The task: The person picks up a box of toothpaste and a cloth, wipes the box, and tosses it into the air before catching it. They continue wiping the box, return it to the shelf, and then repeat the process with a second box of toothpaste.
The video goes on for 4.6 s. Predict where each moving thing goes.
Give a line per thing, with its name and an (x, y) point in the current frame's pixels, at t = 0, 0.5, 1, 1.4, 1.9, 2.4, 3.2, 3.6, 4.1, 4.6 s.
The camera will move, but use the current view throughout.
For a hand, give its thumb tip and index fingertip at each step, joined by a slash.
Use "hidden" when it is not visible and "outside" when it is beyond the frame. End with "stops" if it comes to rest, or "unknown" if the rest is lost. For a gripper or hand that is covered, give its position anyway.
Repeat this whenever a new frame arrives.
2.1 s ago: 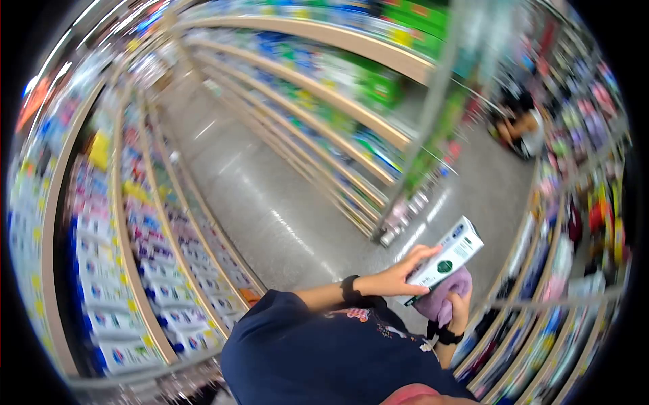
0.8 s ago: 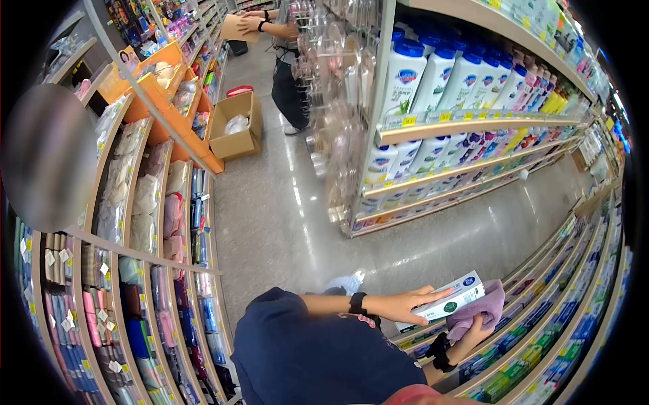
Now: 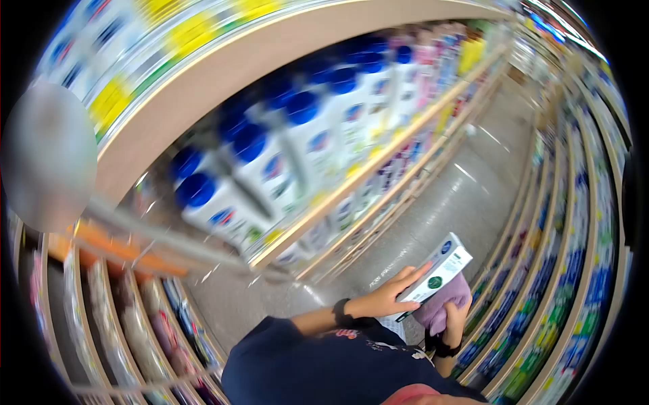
green and white toothpaste box: (434, 274) (517, 210) (550, 183) (554, 155) (556, 106) (550, 103) (573, 113) (577, 126) (580, 119) (576, 128)
purple cloth: (444, 304) (520, 233) (539, 230) (543, 201) (551, 159) (553, 145) (572, 140) (571, 124) (572, 116) (566, 128)
left hand: (418, 304)/(429, 261) (506, 230)/(510, 196) (549, 190)/(543, 169) (554, 168)/(553, 152) (550, 95)/(549, 96) (544, 98)/(538, 85) (567, 97)/(566, 106) (571, 111)/(571, 123) (574, 112)/(578, 117) (576, 124)/(581, 127)
right hand: (445, 299)/(451, 280) (518, 232)/(520, 221) (540, 232)/(538, 222) (545, 203)/(546, 196) (558, 159)/(558, 159) (558, 144)/(554, 143) (577, 139)/(575, 143) (575, 126)/(576, 128) (572, 117)/(574, 118) (566, 129)/(569, 131)

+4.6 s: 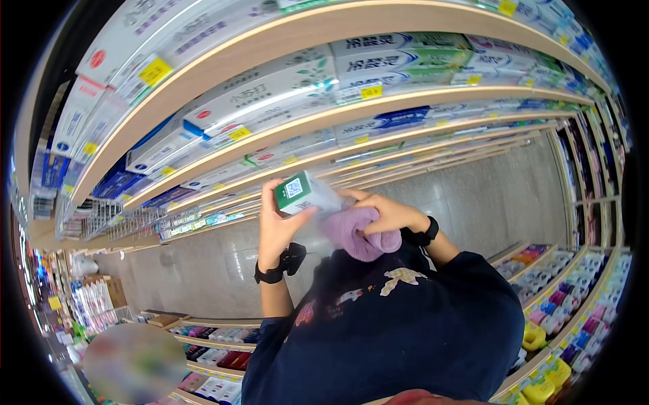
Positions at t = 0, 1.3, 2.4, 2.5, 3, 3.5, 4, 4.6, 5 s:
green and white toothpaste box: (309, 197) (480, 164) (493, 137) (493, 134) (494, 137) (495, 145) (492, 137) (487, 131) (484, 129)
purple cloth: (359, 232) (494, 198) (513, 154) (512, 152) (512, 159) (515, 165) (519, 143) (503, 150) (502, 146)
left hand: (314, 207)/(288, 180) (474, 164)/(465, 150) (483, 139)/(476, 131) (485, 132)/(478, 127) (480, 137)/(474, 136) (482, 144)/(474, 145) (480, 132)/(472, 136) (476, 127)/(470, 129) (468, 127)/(464, 128)
right hand: (367, 231)/(348, 217) (497, 193)/(495, 176) (516, 150)/(511, 139) (514, 147)/(509, 136) (513, 155)/(509, 140) (516, 161)/(511, 146) (526, 141)/(518, 138) (505, 145)/(500, 128) (504, 141)/(498, 127)

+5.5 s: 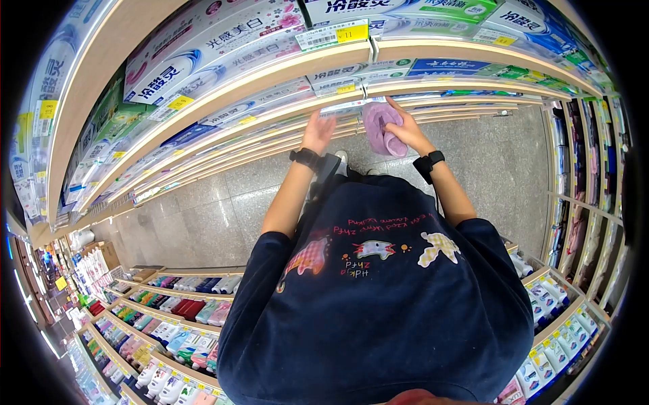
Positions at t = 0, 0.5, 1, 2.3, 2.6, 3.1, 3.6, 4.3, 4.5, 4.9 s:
purple cloth: (384, 129) (377, 127) (407, 144) (416, 158) (416, 157) (416, 154) (398, 164) (289, 209) (259, 228) (220, 251)
left hand: (317, 106)/(326, 109) (321, 101)/(332, 106) (346, 100)/(357, 103) (349, 89)/(358, 95) (349, 89)/(357, 94) (386, 131)/(389, 125) (392, 176)/(386, 148) (304, 225)/(287, 195) (273, 234)/(260, 213) (225, 262)/(220, 246)
right hand: (387, 122)/(387, 100) (383, 123)/(386, 97) (410, 139)/(411, 120) (421, 153)/(423, 140) (421, 152)/(422, 140) (421, 148)/(420, 139) (399, 152)/(393, 141) (280, 206)/(280, 181) (258, 234)/(245, 204) (214, 253)/(206, 232)

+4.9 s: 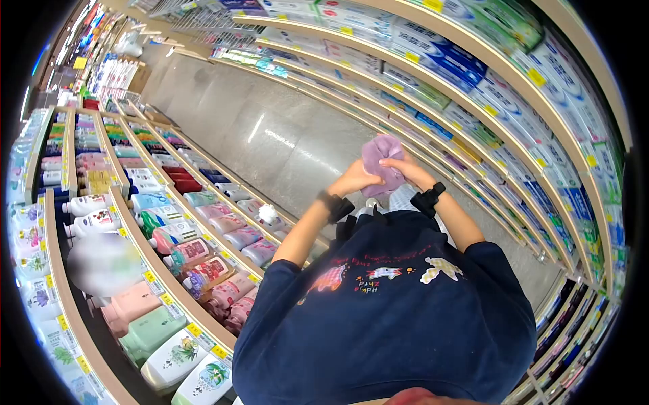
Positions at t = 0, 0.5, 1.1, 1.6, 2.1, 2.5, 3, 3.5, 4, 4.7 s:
purple cloth: (382, 164) (318, 129) (282, 74) (299, 58) (298, 50) (296, 49) (292, 49) (285, 59) (265, 53) (197, 66)
white and purple toothpaste box: hidden hidden hidden hidden (286, 33) (284, 33) (281, 33) (278, 34) (257, 45) (186, 76)
left hand: (383, 178)/(384, 160) (320, 132)/(318, 122) (251, 77)/(255, 73) (267, 42)/(270, 43) (275, 33)/(277, 25) (270, 31)/(274, 23) (268, 33)/(271, 27) (261, 38)/(264, 34) (247, 43)/(250, 45) (177, 91)/(182, 94)
right hand: (380, 160)/(380, 136) (315, 119)/(315, 113) (279, 70)/(278, 60) (298, 52)/(306, 42) (297, 43)/(307, 34) (296, 43)/(306, 33) (292, 44)/(303, 33) (286, 51)/(298, 42) (266, 45)/(272, 45) (196, 60)/(198, 60)

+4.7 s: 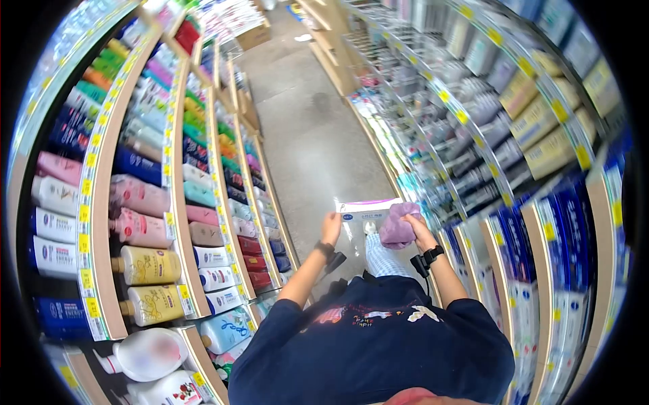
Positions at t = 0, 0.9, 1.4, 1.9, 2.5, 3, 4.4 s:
purple cloth: (399, 225) (316, 56) (287, 17) (265, 7) outside outside outside
white and purple toothpaste box: (369, 210) (274, 31) (257, 34) (260, 22) (246, 4) outside outside
left hand: (340, 211)/(338, 212) (248, 41)/(261, 36) (245, 32)/(253, 30) (262, 16)/(266, 18) (246, 2)/(245, 2) outside outside
right hand: (404, 216)/(403, 212) (322, 50)/(321, 45) (288, 17)/(286, 13) (266, 7)/(263, 4) outside outside outside

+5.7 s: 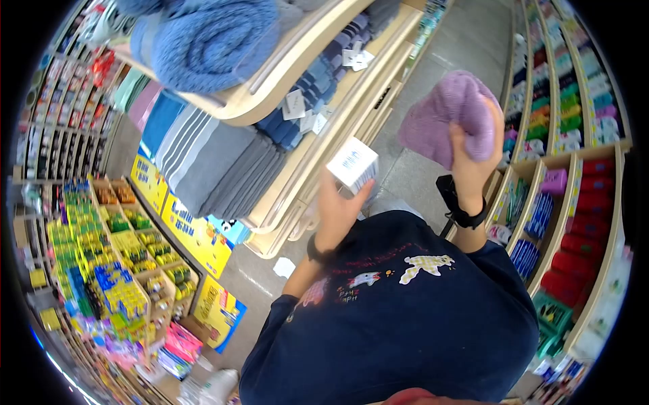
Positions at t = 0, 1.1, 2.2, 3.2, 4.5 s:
purple cloth: (449, 118) (581, 187) (566, 115) (541, 40) outside
white and purple toothpaste box: (353, 167) (509, 144) (555, 83) (535, 10) outside
left hand: (368, 178)/(345, 157) (503, 120)/(506, 125) (557, 74)/(559, 76) outside/(528, 1) outside
right hand: (454, 122)/(476, 98) (579, 189)/(594, 191) (567, 117)/(572, 113) (543, 34)/(538, 34) outside

